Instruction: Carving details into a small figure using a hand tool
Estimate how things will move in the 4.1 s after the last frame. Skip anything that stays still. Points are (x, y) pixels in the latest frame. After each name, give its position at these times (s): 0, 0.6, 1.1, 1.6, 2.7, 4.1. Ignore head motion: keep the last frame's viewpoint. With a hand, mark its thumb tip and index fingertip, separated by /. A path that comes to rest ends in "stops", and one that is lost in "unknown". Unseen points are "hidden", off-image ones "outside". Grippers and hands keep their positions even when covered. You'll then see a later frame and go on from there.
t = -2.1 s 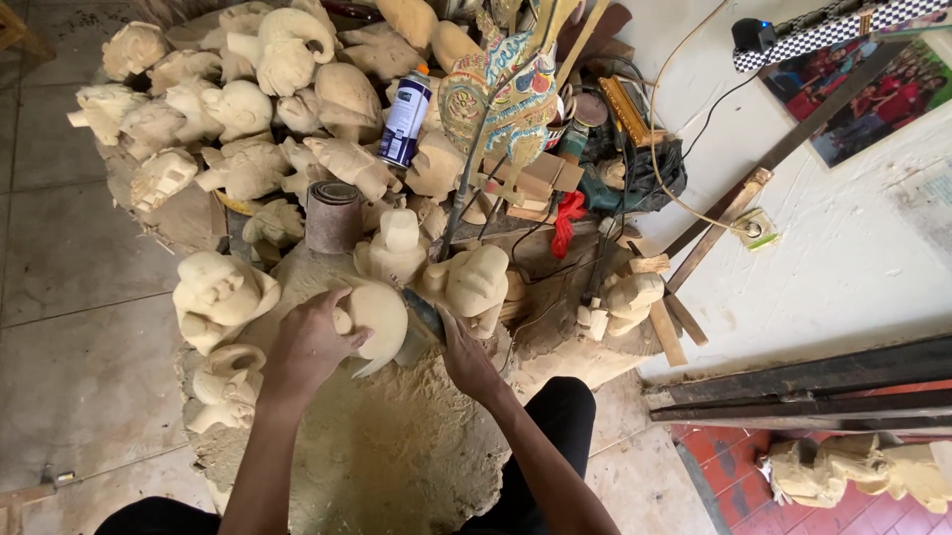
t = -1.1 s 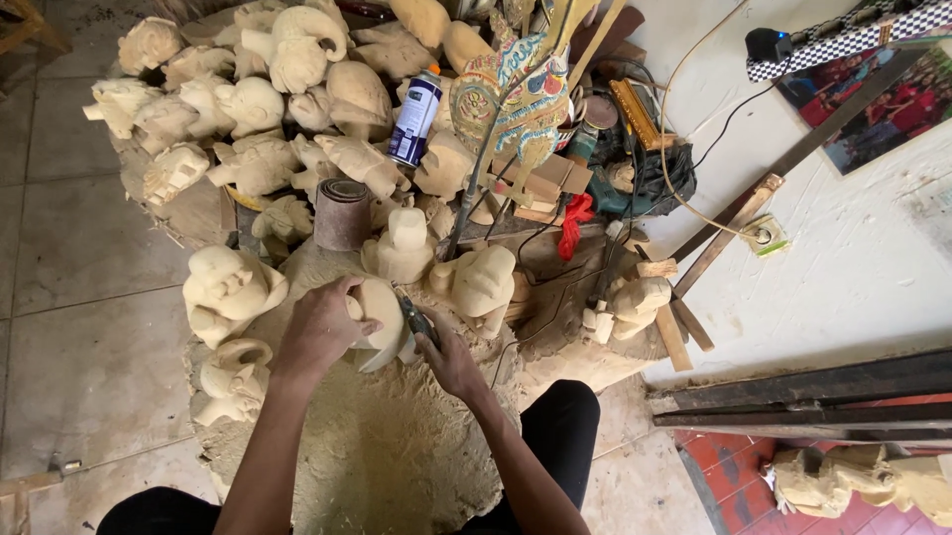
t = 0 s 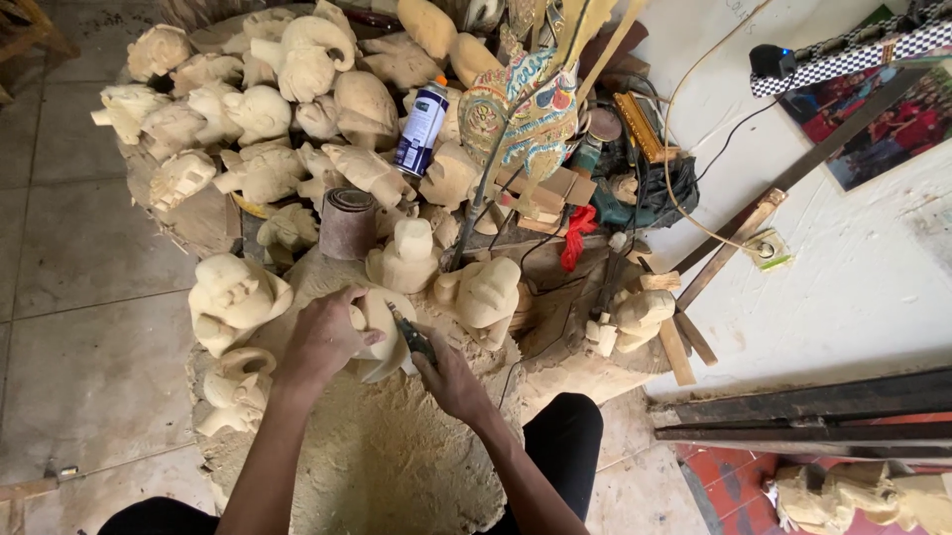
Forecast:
handheld rotary carving tool: (415, 339) (411, 326) (404, 317) (410, 330) (413, 329) (412, 340)
right hand: (411, 357)/(409, 330) (402, 346)/(400, 313) (396, 332)/(393, 303) (406, 349)/(408, 324) (410, 347)/(411, 329) (407, 353)/(405, 342)

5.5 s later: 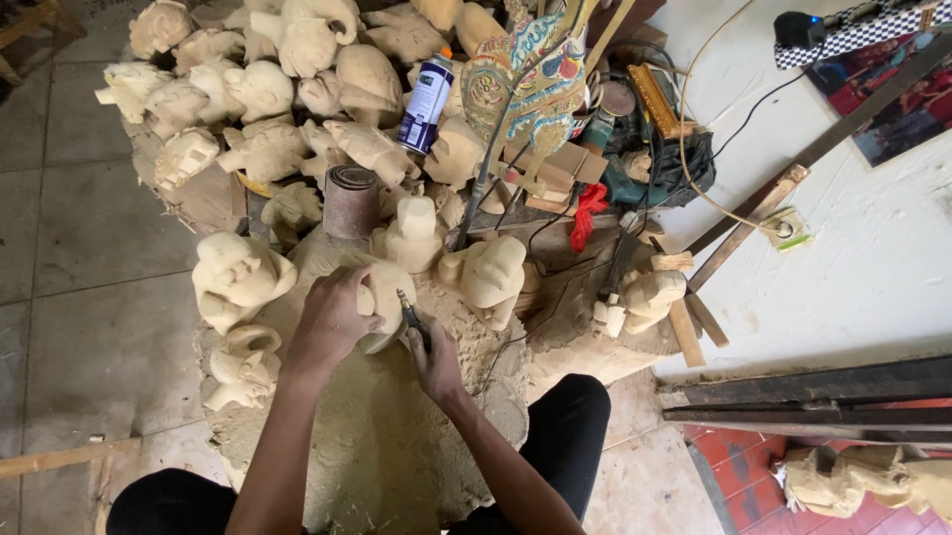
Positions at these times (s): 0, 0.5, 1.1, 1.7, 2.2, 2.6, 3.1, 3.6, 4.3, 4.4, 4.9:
handheld rotary carving tool: (414, 321) (410, 319) (408, 326) (415, 319) (419, 309) (415, 311) (416, 317) (426, 304) (424, 307) (425, 306) (432, 304)
left hand: (382, 326)/(372, 267) (380, 316)/(364, 265) (387, 317)/(370, 264) (385, 327)/(373, 270) (382, 334)/(368, 276) (382, 337)/(367, 276) (403, 316)/(392, 268) (409, 312)/(401, 267) (407, 307)/(392, 262) (411, 311)/(398, 264) (406, 300)/(391, 248)
right hand: (410, 335)/(410, 319) (406, 330)/(407, 313) (402, 342)/(406, 328) (409, 332)/(412, 315) (413, 322)/(414, 314) (416, 324)/(413, 302) (412, 319)/(406, 327) (428, 314)/(425, 295) (425, 315)/(423, 297) (428, 315)/(427, 293) (432, 317)/(435, 295)

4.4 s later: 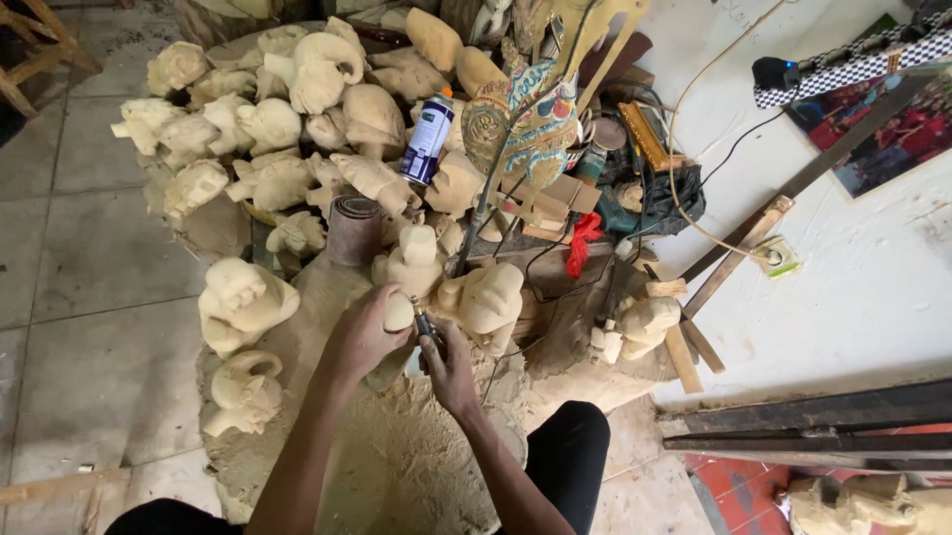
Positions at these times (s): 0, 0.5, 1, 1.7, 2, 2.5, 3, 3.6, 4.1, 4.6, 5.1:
right hand: (428, 337)/(428, 316) (432, 340)/(435, 318) (431, 333)/(431, 317) (420, 344)/(426, 341) (415, 343)/(422, 342) (420, 345)/(423, 337) (426, 341)/(428, 334) (423, 345)/(422, 339) (427, 335)/(425, 320) (424, 342)/(423, 327) (423, 336)/(424, 338)

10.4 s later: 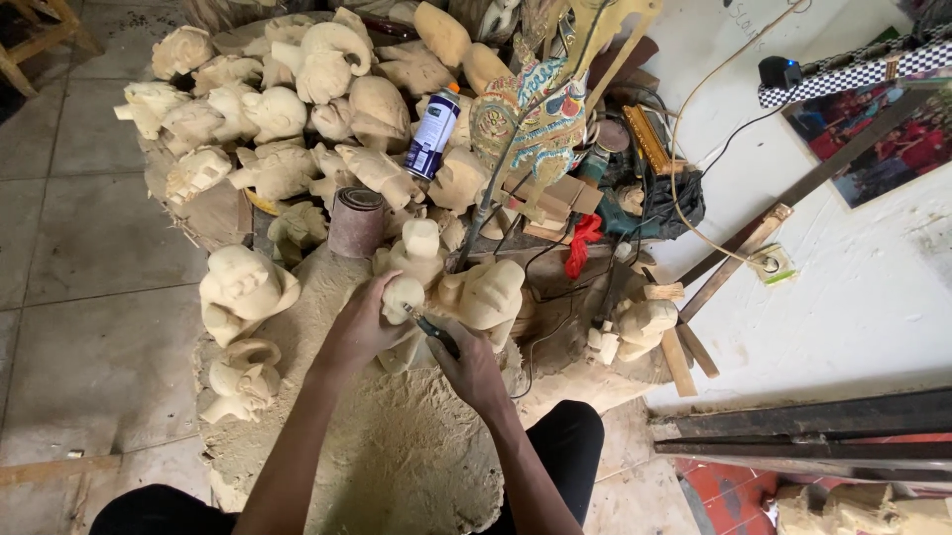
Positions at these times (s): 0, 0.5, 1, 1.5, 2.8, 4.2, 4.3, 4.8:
handheld rotary carving tool: (430, 328) (452, 322) (432, 321) (431, 320) (426, 327) (437, 310) stops
right hand: (422, 341)/(425, 332) (445, 331)/(441, 330) (424, 324)/(423, 308) (424, 323)/(424, 316) (422, 332)/(423, 329) (430, 314)/(425, 304) (426, 313)/(423, 305) (424, 323)/(427, 322)

